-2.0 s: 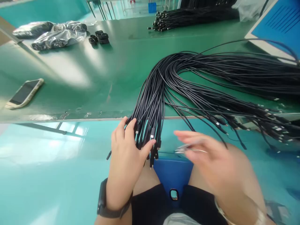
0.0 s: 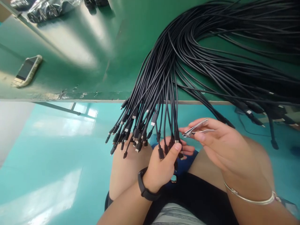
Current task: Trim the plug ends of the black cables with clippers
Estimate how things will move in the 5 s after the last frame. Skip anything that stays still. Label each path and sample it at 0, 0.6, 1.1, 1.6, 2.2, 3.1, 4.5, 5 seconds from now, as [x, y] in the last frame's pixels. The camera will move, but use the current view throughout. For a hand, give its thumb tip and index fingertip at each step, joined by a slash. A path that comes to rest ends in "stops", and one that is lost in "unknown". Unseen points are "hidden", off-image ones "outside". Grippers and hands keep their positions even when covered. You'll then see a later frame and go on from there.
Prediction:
metal nail clippers: [196, 129] [213, 133] [208, 132] [210, 131] [209, 132] [206, 133] [243, 136] hidden
black cable: [177, 116] [185, 115] [180, 119] [181, 122] [184, 118] [181, 118] [203, 112] [214, 114]
black cable: hidden hidden hidden [173, 114] [179, 116] [176, 117] [180, 113] [187, 110]
left hand: [180, 142]/[185, 143] [200, 145]/[200, 144] [187, 135]/[189, 135] [198, 143]/[192, 143] [198, 145]/[191, 143] [198, 144]/[193, 145] [174, 131]/[184, 133] [195, 129]/[195, 132]
right hand: [192, 131]/[191, 127] [209, 134]/[208, 131] [208, 135]/[204, 130] [208, 132]/[206, 130] [207, 131]/[204, 131] [203, 134]/[201, 132] [219, 140]/[223, 134] unknown

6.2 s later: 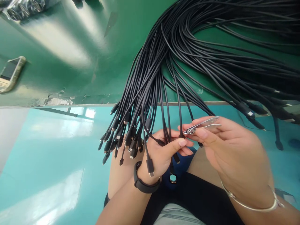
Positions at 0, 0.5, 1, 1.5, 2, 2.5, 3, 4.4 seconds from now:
metal nail clippers: [201, 126] [199, 127] [199, 127] [199, 127] [199, 127] [209, 126] hidden [238, 145]
black cable: [180, 112] [179, 113] [179, 114] [179, 115] [180, 115] [179, 116] [188, 116] [188, 116]
black cable: hidden hidden hidden hidden hidden hidden [171, 121] [182, 121]
left hand: [188, 137]/[187, 138] [187, 138]/[187, 138] [187, 138]/[186, 138] [187, 138]/[186, 139] [188, 138]/[185, 138] [188, 138]/[185, 140] [176, 146]/[178, 147] [187, 157]/[187, 165]
right hand: [194, 128]/[196, 129] [193, 127]/[192, 126] [191, 129]/[192, 126] [191, 128]/[192, 126] [191, 127]/[191, 125] [204, 126]/[200, 124] unknown

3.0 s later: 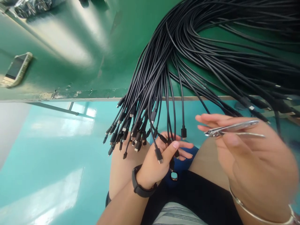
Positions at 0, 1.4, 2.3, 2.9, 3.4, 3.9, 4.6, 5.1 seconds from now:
metal nail clippers: hidden [240, 134] [196, 138] [198, 139] [200, 134] [200, 137] [200, 137] [210, 142]
black cable: [174, 116] [185, 116] [186, 113] [190, 113] [202, 111] [177, 112] [179, 113] [189, 115]
black cable: hidden hidden hidden hidden hidden [167, 121] [169, 122] [174, 120]
left hand: [179, 140]/[180, 141] [189, 150]/[189, 159] [185, 148]/[182, 150] [187, 149]/[183, 151] [193, 154]/[179, 152] [184, 149]/[181, 148] [185, 149]/[180, 149] [197, 156]/[201, 154]

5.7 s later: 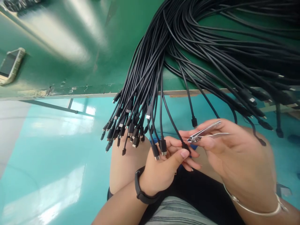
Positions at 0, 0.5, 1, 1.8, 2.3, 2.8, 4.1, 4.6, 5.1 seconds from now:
metal nail clippers: [204, 133] [199, 134] [201, 137] [197, 139] [201, 135] [206, 132] [192, 131] [192, 131] [224, 116]
black cable: [170, 116] [169, 116] [167, 118] [168, 118] [226, 111] hidden hidden hidden hidden
black cable: [161, 119] [161, 119] [161, 120] [164, 120] [172, 113] [174, 117] [172, 115] [172, 115] [195, 98]
black cable: hidden hidden hidden hidden [160, 118] [170, 121] [163, 115] [163, 115] [174, 114]
left hand: [189, 150]/[184, 149] [188, 151]/[185, 149] [192, 154]/[178, 150] [194, 151]/[173, 150] [172, 140]/[186, 139] [181, 141]/[190, 142] [184, 144]/[174, 146] [186, 143]/[175, 145] [180, 141]/[187, 128]
right hand: [204, 139]/[202, 133] [195, 136]/[194, 136] [194, 140]/[195, 137] [187, 141]/[188, 138] unknown

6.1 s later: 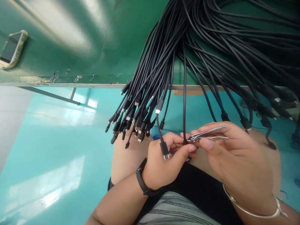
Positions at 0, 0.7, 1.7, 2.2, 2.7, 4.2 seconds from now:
metal nail clippers: [206, 134] [208, 131] [209, 131] [212, 125] [217, 117] [207, 115]
black cable: [184, 112] [195, 112] [183, 111] hidden hidden hidden
black cable: hidden hidden [168, 106] [168, 106] [182, 99] [179, 102]
left hand: [195, 145]/[188, 147] [199, 148]/[186, 143] [188, 144]/[201, 142] [156, 119]/[165, 120] [194, 130]/[198, 129] [188, 125]/[176, 126]
right hand: [198, 137]/[200, 132] [201, 134]/[202, 129] [203, 131]/[203, 128] unknown

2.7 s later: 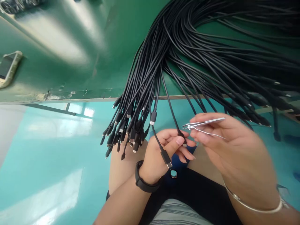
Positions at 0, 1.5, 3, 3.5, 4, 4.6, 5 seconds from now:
metal nail clippers: [202, 125] [195, 122] [198, 129] [280, 85] [240, 93] [201, 101] [199, 101]
black cable: hidden hidden hidden [188, 90] [172, 90] [174, 90] [174, 93]
left hand: [184, 137]/[189, 136] [180, 133]/[170, 133] [179, 134]/[176, 127] [206, 102]/[201, 108] [188, 117]/[183, 115] [191, 114]/[184, 112] [187, 117]/[185, 112]
right hand: [198, 133]/[200, 121] [189, 123]/[188, 118] [193, 138]/[193, 129] [256, 94]/[254, 86] unknown

